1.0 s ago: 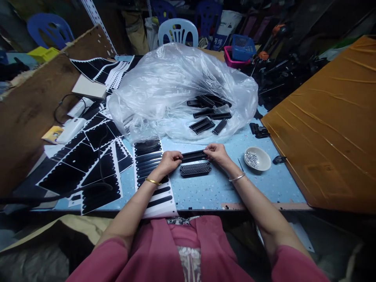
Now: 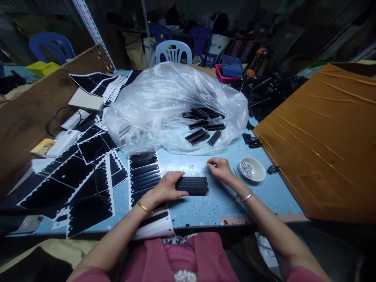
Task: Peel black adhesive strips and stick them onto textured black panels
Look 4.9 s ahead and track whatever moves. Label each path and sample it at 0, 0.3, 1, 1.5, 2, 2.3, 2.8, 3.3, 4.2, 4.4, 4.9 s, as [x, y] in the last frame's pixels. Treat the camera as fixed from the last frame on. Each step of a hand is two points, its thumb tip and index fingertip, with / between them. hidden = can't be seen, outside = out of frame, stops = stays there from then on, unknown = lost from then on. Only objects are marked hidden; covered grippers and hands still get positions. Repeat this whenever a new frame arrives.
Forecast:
textured black panel: [195, 135] [192, 135] [192, 131] [197, 129] [198, 125] [195, 125] [182, 213] [187, 216] [192, 198] stops
textured black panel: [200, 139] [196, 139] [191, 137] [197, 134] [201, 132] [198, 132] [221, 167] [221, 184] [220, 182] [220, 182] [223, 180]
left hand: [185, 193]/[185, 176] [192, 152]/[194, 151] [182, 152]/[183, 155] [183, 148]/[185, 148] [191, 136]/[192, 133] [187, 133]/[191, 131] [176, 215]/[179, 209] [181, 216]/[191, 208] [183, 199]/[178, 198] [180, 197]/[177, 198] [183, 208]/[179, 207]
right hand: [208, 164]/[205, 164] [200, 139]/[195, 131] [194, 142]/[198, 136] [199, 130]/[205, 132] [211, 132]/[208, 129] [205, 133]/[204, 128] [227, 172]/[231, 184] [224, 191]/[231, 184] [208, 198]/[208, 194] [208, 198]/[209, 192] [223, 187]/[225, 185]

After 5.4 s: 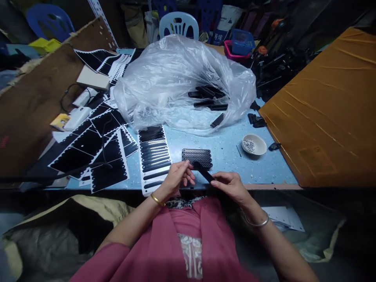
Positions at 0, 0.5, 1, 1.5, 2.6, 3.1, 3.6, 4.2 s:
textured black panel: [204, 173] [196, 170] [193, 168] stops
left hand: [190, 160]/[193, 169] [184, 174]/[180, 174] [189, 173]/[181, 153] [189, 160]/[191, 148] [193, 159]/[194, 148] [176, 161]/[173, 153] [174, 162]/[174, 155] [184, 146]/[187, 141]
right hand: [210, 183]/[209, 181] [206, 178]/[210, 171] [210, 168]/[212, 161] [199, 145]/[199, 149] [246, 141]/[240, 139] [248, 145]/[246, 146] [252, 140]/[252, 143] [207, 147]/[208, 147]

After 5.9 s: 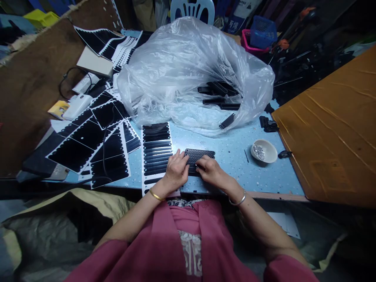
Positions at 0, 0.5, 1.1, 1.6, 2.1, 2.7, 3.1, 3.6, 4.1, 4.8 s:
left hand: [186, 165]/[190, 157] [188, 162]/[191, 154] [193, 154]/[197, 152] [188, 157]/[196, 152] [189, 159]/[199, 152] [187, 159]/[197, 152] [184, 158]/[194, 151] [176, 159]/[188, 151] [177, 157]/[188, 152] [199, 153]/[199, 156]
right hand: [198, 168]/[195, 168] [200, 156]/[200, 156] [209, 155]/[204, 152] [212, 160]/[203, 153] [214, 158]/[205, 152] [223, 161]/[213, 153] [221, 162]/[212, 153] [220, 162]/[212, 153] [218, 159]/[211, 154] [211, 160]/[205, 154]

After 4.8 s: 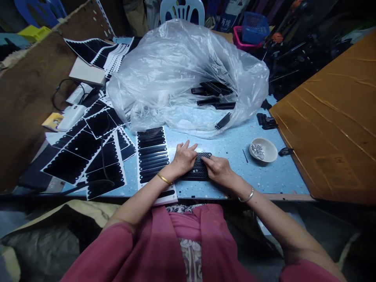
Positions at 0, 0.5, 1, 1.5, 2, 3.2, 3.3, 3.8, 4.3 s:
left hand: [195, 157]/[195, 160] [191, 157]/[193, 159] [181, 167]/[193, 160] [180, 169]/[192, 160] [180, 169]/[192, 160] [169, 170]/[183, 161] [169, 169]/[183, 161] [169, 167]/[182, 159] [172, 166]/[185, 159]
right hand: [207, 163]/[201, 158] [211, 169]/[201, 158] [210, 169]/[201, 158] [219, 170]/[209, 160] stops

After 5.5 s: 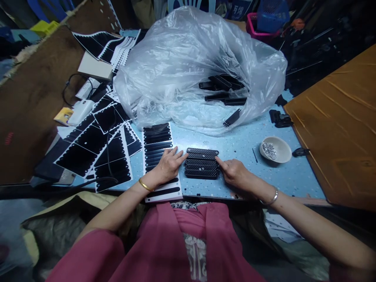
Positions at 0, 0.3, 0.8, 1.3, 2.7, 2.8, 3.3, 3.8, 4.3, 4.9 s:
left hand: [176, 164]/[190, 155] [177, 163]/[188, 155] [183, 159]/[186, 159] [200, 170]/[196, 172] [183, 171]/[193, 161] [182, 170]/[194, 161] [179, 171]/[191, 162] [176, 171]/[188, 161] [200, 171]/[203, 167] [200, 169]/[200, 173]
right hand: [227, 170]/[214, 157] [226, 170]/[214, 157] [218, 159]/[212, 156] [206, 159]/[204, 162] [226, 175]/[215, 163] [228, 175]/[216, 163] [227, 173]/[216, 163] [223, 171]/[215, 164] [271, 152]/[268, 152] [275, 146]/[272, 147]

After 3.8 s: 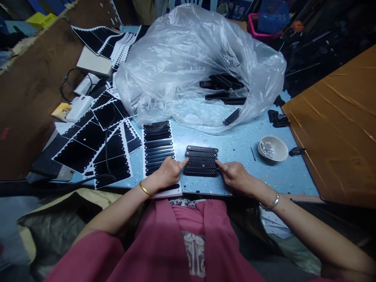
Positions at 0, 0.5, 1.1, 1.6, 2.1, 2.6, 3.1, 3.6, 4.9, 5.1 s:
left hand: [176, 168]/[189, 159] [201, 168]/[204, 165] [201, 166]/[200, 171] [193, 166]/[191, 170] [191, 167]/[192, 168] [183, 173]/[192, 165] stops
right hand: [222, 169]/[214, 162] [269, 151]/[267, 151] [274, 145]/[271, 146] [202, 168]/[203, 173] [212, 166]/[204, 163] [217, 168]/[207, 159] [208, 158]/[208, 163] [215, 167]/[212, 168] [215, 164]/[214, 166] [216, 164]/[214, 169]

